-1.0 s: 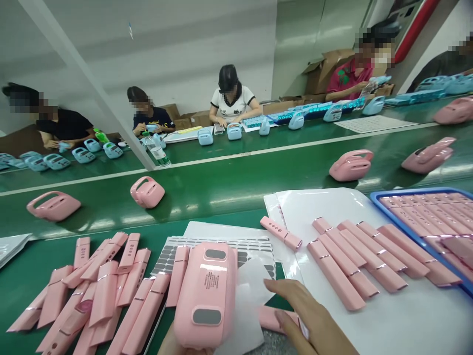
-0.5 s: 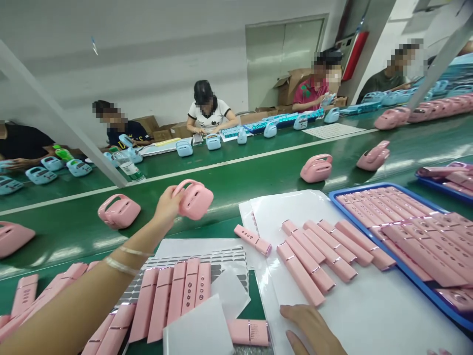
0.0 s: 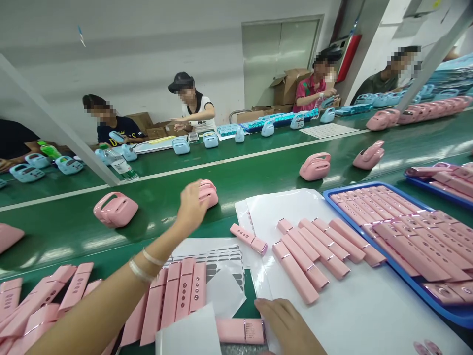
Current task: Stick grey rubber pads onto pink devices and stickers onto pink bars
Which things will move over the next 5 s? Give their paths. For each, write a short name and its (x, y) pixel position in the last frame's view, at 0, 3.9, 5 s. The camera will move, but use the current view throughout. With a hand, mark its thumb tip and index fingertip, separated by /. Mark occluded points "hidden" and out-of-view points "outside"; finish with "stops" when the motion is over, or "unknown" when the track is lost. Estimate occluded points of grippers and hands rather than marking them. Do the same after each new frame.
pink device with handle: (206, 194) (243, 196) (243, 196)
white backing paper: (201, 323) outside hidden
stack of large white sticker sheets: (336, 276) (343, 303) (357, 345)
left hand: (207, 203)/(201, 188) outside outside

